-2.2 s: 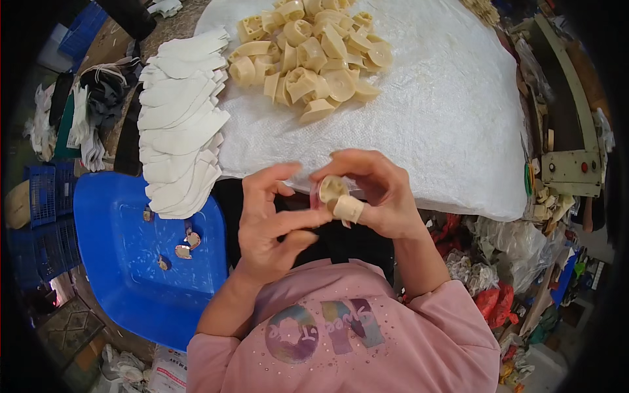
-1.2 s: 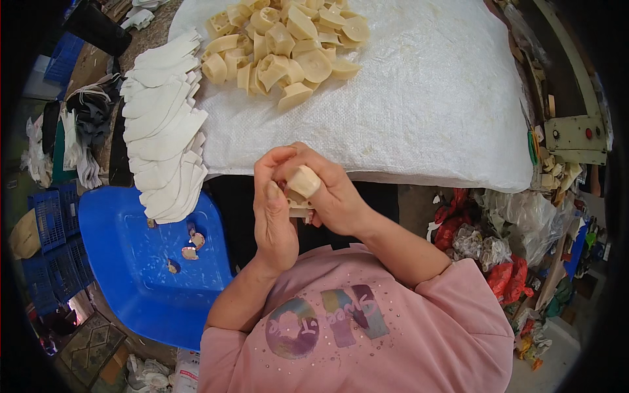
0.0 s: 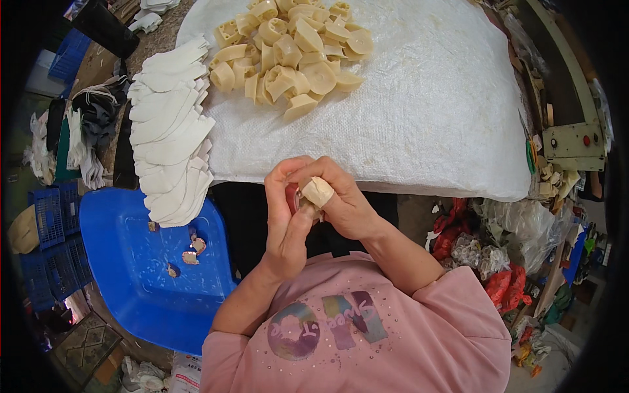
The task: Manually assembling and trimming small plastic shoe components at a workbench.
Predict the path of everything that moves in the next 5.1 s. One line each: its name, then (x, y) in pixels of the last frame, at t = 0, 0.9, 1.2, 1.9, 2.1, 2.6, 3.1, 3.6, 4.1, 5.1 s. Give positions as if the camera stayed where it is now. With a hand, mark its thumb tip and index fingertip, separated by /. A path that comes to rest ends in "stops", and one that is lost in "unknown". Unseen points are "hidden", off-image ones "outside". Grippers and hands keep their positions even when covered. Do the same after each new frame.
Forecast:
beige plastic heel with metallic pink wrap: (300, 199) (305, 195) (299, 191) (308, 192) (307, 186) (306, 191) (311, 176) (315, 200) (305, 199) (198, 246)
left hand: (306, 207)/(289, 157) (310, 203)/(300, 165) (308, 197)/(301, 164) (320, 186)/(300, 171) (318, 180)/(297, 160) (312, 185)/(300, 163) (300, 206)/(306, 177) (307, 211)/(303, 203) (306, 211)/(311, 206) (192, 188)/(186, 174)
right hand: (309, 190)/(292, 186) (319, 155)/(310, 172) (312, 174)/(311, 175) (319, 174)/(303, 164) (320, 168)/(303, 159) (311, 176)/(298, 160) (317, 179)/(305, 156) (314, 172)/(297, 179) (296, 176)/(284, 193) (227, 133)/(198, 132)

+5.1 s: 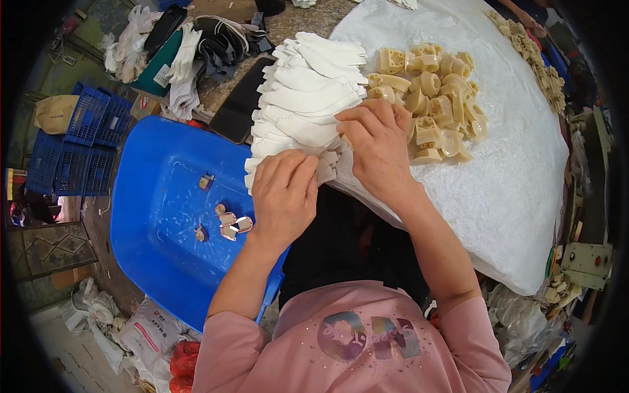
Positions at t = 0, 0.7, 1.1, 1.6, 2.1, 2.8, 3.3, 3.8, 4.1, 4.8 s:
beige plastic shoe heel: (427, 157) (422, 159) (435, 179) (429, 218) (424, 222) (409, 213) (407, 225) (407, 231) (409, 233) (420, 236)
white-backed metallic pink strip: (295, 157) (359, 179) (375, 182) (394, 192) (403, 202) (405, 210) (406, 213) (408, 226) (407, 231) (439, 223)
left hand: (309, 174)/(316, 160) (353, 172)/(372, 162) (365, 178)/(384, 166) (391, 191)/(409, 183) (404, 210)/(418, 196) (400, 214)/(404, 204) (405, 219)/(408, 206) (419, 225)/(409, 222) (415, 232)/(407, 233) (416, 241)/(418, 238)
right hand: (364, 145)/(344, 130) (423, 176)/(422, 157) (446, 196)/(445, 177) (431, 217)/(456, 208) (432, 220)/(453, 220) (416, 234)/(419, 225) (416, 236)/(421, 227) (411, 241)/(416, 235) (407, 244)/(418, 238) (451, 227)/(438, 215)

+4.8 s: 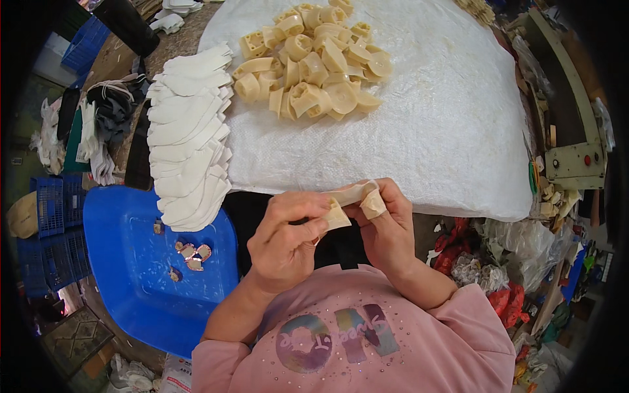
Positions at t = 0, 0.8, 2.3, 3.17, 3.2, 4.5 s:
beige plastic shoe heel: (333, 215) (342, 221) (350, 200) (347, 232) (348, 233) (329, 202)
white-backed metallic pink strip: (349, 194) (350, 216) (340, 198) hidden hidden (321, 218)
left hand: (326, 224)/(319, 223) (331, 226)/(323, 227) (346, 229)/(342, 213) (320, 220)/(330, 178) (323, 221)/(332, 181) (331, 218)/(321, 182)
right hand: (368, 193)/(351, 184) (348, 216)/(330, 190) (347, 210)/(344, 171) (330, 207)/(320, 213) (331, 212)/(319, 216) (349, 180)/(333, 187)

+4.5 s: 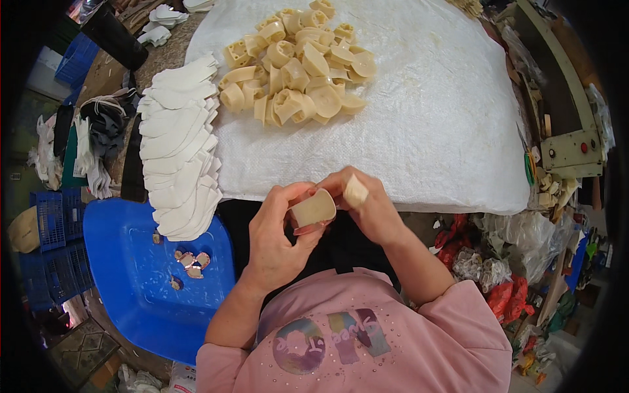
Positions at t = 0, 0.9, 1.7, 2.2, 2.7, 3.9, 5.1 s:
beige plastic shoe heel: (313, 208) (319, 215) (324, 206) (231, 241) hidden (212, 242) (212, 242)
white-backed metallic pink strip: (307, 224) (323, 197) (330, 221) (238, 242) hidden (212, 245) (212, 245)
beige plastic shoe heel: (352, 104) (352, 104) (352, 104) (352, 104) (352, 104) (352, 104) (301, 203)
white-backed metallic pink strip: hidden hidden hidden hidden (187, 210) (226, 212) (273, 192)
left hand: (321, 223)/(307, 187) (332, 212)/(309, 198) (320, 206)/(307, 180) (227, 256)/(216, 227) (192, 243)/(179, 231) (253, 228)/(254, 197) (272, 196)/(287, 174)
right hand: (334, 185)/(320, 192) (331, 190)/(312, 193) (325, 191)/(312, 181) (276, 185)/(262, 170) (225, 176)/(198, 168) (261, 211)/(245, 204) (313, 205)/(317, 184)

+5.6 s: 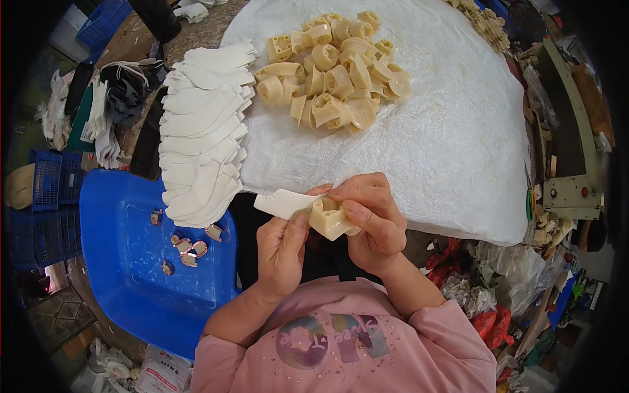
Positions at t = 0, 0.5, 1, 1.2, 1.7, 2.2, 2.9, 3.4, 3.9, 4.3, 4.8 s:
beige plastic shoe heel: (329, 218) (323, 208) (317, 204) (320, 207) (325, 224) (294, 204) (332, 218) (335, 237) (331, 217) (335, 221) (336, 217)
white-backed metallic pink strip: (290, 203) (296, 200) (308, 205) (307, 209) (310, 196) (314, 182) (334, 211) (339, 226) (336, 203) (332, 206) (323, 215)
left hand: (297, 212)/(319, 189) (296, 210)/(304, 189) (304, 215)/(308, 199) (301, 218)/(306, 198) (329, 222)/(316, 224) (293, 214)/(288, 215) (329, 231)/(331, 232) (328, 242)/(319, 249) (323, 215)/(316, 206) (330, 216)/(325, 208) (326, 234)/(326, 228)
right hand: (333, 214)/(345, 206) (335, 212)/(338, 207) (334, 220)/(332, 218) (332, 212)/(329, 209) (328, 237)/(323, 232) (340, 227)/(346, 208) (348, 225)/(337, 212) (335, 237)/(326, 208) (341, 219)/(329, 200) (336, 213)/(337, 204) (342, 224)/(333, 186)

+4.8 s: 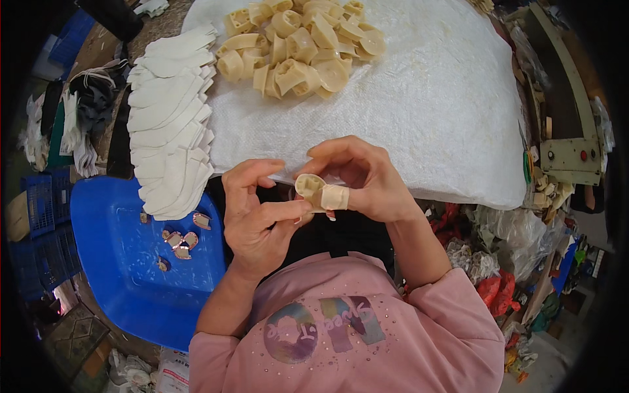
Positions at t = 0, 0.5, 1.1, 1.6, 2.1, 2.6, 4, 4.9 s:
beige plastic shoe heel: (311, 190) (304, 203) (294, 198) (297, 185) (302, 195) (291, 184) (298, 182) (249, 209)
white-backed metallic pink strip: (299, 189) (295, 189) (285, 182) (283, 181) (291, 191) (290, 200) (300, 160) (247, 205)
left hand: (305, 210)/(304, 203) (296, 199)/(294, 159) (264, 189)/(275, 155) (287, 195)/(281, 139) (305, 209)/(292, 155) (315, 201)/(290, 157) (317, 175)/(286, 160) (255, 217)/(247, 203)
right hand: (320, 197)/(308, 156) (302, 209)/(299, 176) (300, 202)/(277, 178) (315, 180)/(286, 163) (306, 172)/(288, 172) (310, 183)/(303, 169) (310, 165)/(299, 157) (261, 206)/(258, 189)

